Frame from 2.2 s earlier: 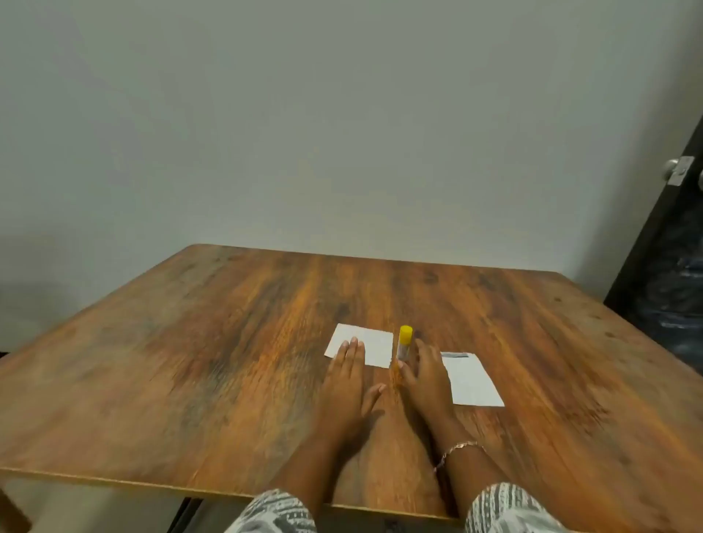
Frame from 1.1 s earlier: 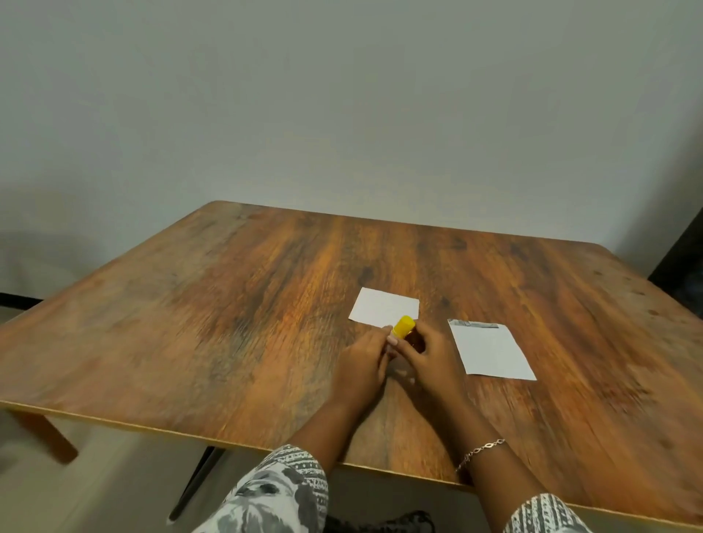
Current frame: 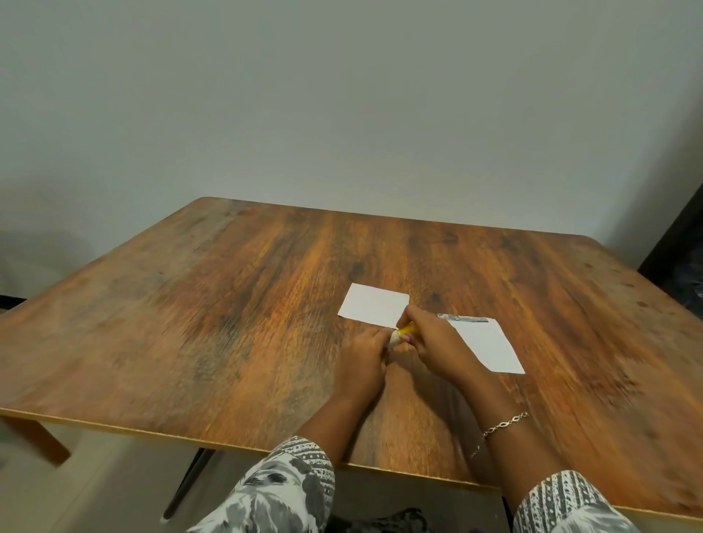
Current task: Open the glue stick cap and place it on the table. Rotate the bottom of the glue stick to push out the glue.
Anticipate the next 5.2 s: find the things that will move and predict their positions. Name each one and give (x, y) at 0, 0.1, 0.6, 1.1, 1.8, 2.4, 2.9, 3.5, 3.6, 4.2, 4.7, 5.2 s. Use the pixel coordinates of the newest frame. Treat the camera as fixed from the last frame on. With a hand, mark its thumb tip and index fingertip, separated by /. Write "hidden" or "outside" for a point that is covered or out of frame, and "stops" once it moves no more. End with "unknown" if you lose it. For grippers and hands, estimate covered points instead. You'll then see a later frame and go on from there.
white glue stick with yellow base: (390, 342) (390, 343) (399, 344) (401, 335) (392, 332) (400, 336) (403, 336) stops
yellow glue stick cap: (408, 329) (410, 328) (427, 333) (517, 346) (529, 346) stops
left hand: (395, 339)/(397, 323) (395, 340)/(398, 325) (399, 346)/(406, 327) (403, 337)/(402, 322) (396, 333)/(388, 314) (411, 334)/(400, 329) (405, 334)/(406, 321) (412, 334)/(412, 324) stops
right hand: (393, 336)/(395, 324) (392, 331)/(399, 320) (414, 341)/(409, 329) (500, 344)/(506, 338) (522, 350)/(527, 337) (391, 351)/(394, 325) (397, 346)/(396, 324) (399, 342)/(396, 326) (401, 343)/(396, 323) (396, 345)/(395, 326) stops

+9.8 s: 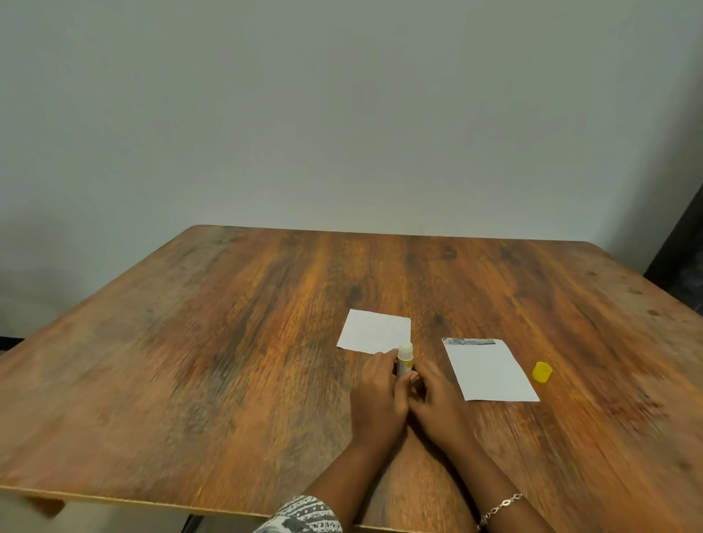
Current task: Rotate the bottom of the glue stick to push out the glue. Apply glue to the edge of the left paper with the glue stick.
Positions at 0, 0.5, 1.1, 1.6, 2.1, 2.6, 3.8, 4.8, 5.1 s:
white glue stick with yellow base: (404, 367) (406, 366) (402, 365) (405, 364) (403, 363) (403, 364) (433, 363) (423, 322) (420, 320)
small plain white paper: (376, 332) (376, 332) (376, 332) (376, 332) (376, 332) (376, 332) (375, 337) (372, 356) (372, 357)
left hand: (411, 367)/(407, 353) (415, 366)/(410, 353) (407, 366)/(403, 349) (414, 368)/(407, 351) (408, 366)/(406, 349) (407, 367)/(407, 349) (398, 344)/(390, 329) (379, 360)/(388, 338) (380, 359)/(387, 338)
right hand: (397, 381)/(392, 356) (398, 383)/(395, 356) (401, 387)/(401, 360) (394, 384)/(395, 357) (395, 382)/(394, 363) (399, 383)/(395, 363) (415, 370)/(424, 349) (410, 321)/(412, 317) (409, 320)/(410, 325)

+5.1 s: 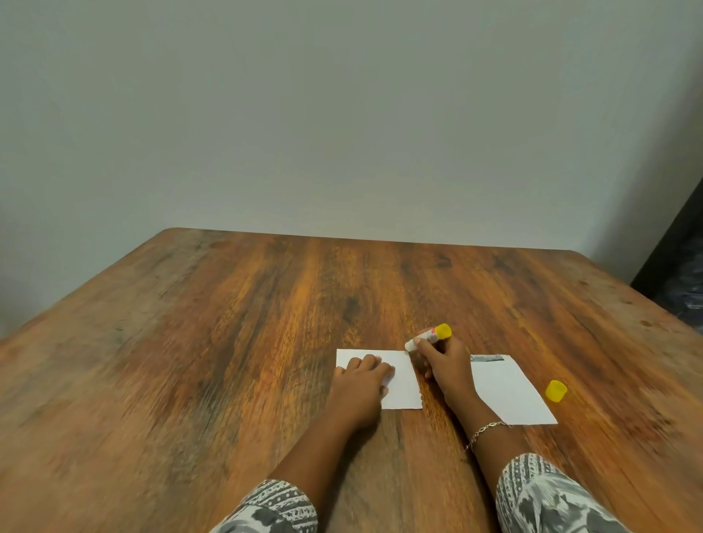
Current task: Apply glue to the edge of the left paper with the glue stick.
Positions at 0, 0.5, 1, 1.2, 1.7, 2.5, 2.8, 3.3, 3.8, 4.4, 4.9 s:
white glue stick with yellow base: (428, 337) (423, 340) (422, 342) (421, 342) (423, 346) (429, 363) (433, 372) (439, 386) (446, 389) (451, 384) (441, 371)
small plain white paper: (377, 378) (377, 378) (378, 378) (378, 378) (377, 378) (376, 377) (377, 378) (375, 377) (375, 378) (371, 384) (368, 390)
left hand: (386, 381)/(392, 357) (386, 381)/(392, 358) (386, 382)/(392, 359) (386, 381)/(392, 358) (386, 382)/(392, 359) (385, 379)/(390, 359) (383, 379)/(389, 359) (385, 380)/(389, 359) (384, 381)/(389, 360) (382, 378)/(375, 357) (389, 415)/(364, 400)
right hand: (417, 337)/(418, 343) (412, 342)/(414, 340) (409, 344)/(412, 344) (410, 345)/(412, 344) (411, 348)/(413, 348) (415, 365)/(419, 364) (417, 374)/(419, 369) (422, 389)/(424, 385) (431, 390)/(430, 387) (438, 383)/(435, 382) (426, 370)/(429, 377)

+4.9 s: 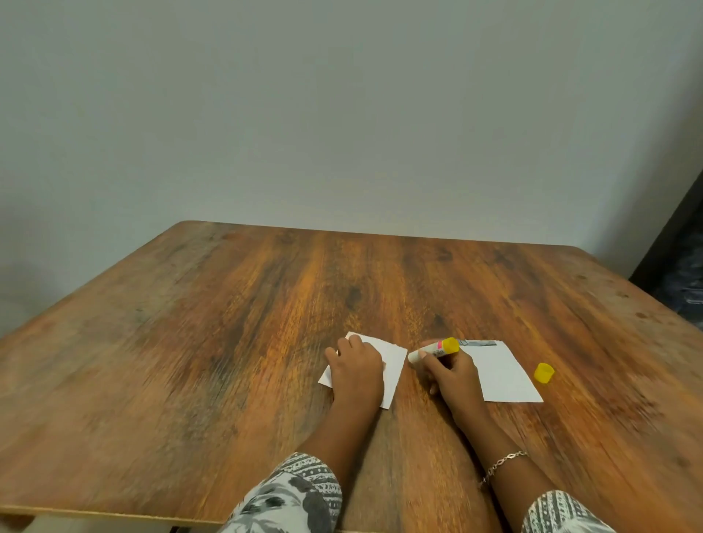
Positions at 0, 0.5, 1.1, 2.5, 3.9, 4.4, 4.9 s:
white glue stick with yellow base: (434, 351) (431, 338) (420, 329) (415, 336) (422, 368) (424, 372) (435, 362)
left hand: (385, 391)/(362, 378) (373, 370)/(390, 352) (384, 363)/(387, 336) (383, 365)/(384, 337) (383, 363)/(384, 338) (384, 365)/(385, 339) (369, 368)/(386, 342)
right hand: (420, 349)/(422, 356) (420, 339)/(419, 339) (410, 330)/(410, 325) (405, 338)/(405, 333) (408, 370)/(411, 367) (411, 374)/(415, 377) (425, 360)/(423, 361)

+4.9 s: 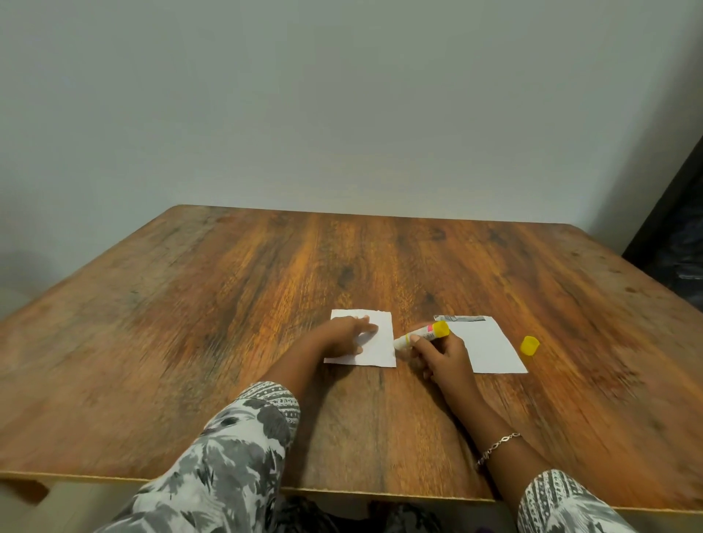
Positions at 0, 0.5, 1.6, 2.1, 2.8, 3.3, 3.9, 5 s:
white glue stick with yellow base: (422, 335) (420, 335) (412, 319) (408, 317) (405, 330) (403, 345) (399, 362) (414, 335)
small plain white paper: (361, 336) (357, 338) (352, 343) (352, 342) (352, 342) (352, 342) (352, 343) (347, 343)
left hand: (359, 343)/(377, 318) (367, 342)/(365, 321) (363, 336)/(351, 321) (363, 337)/(351, 321) (363, 336)/(351, 320) (362, 332)/(351, 321) (361, 332)/(350, 321) (353, 336)/(348, 331)
right hand: (412, 334)/(410, 335) (411, 332)/(410, 335) (401, 321)/(402, 318) (399, 319)/(400, 319) (392, 332)/(396, 328) (389, 347)/(393, 343) (388, 363)/(389, 359) (406, 333)/(405, 341)

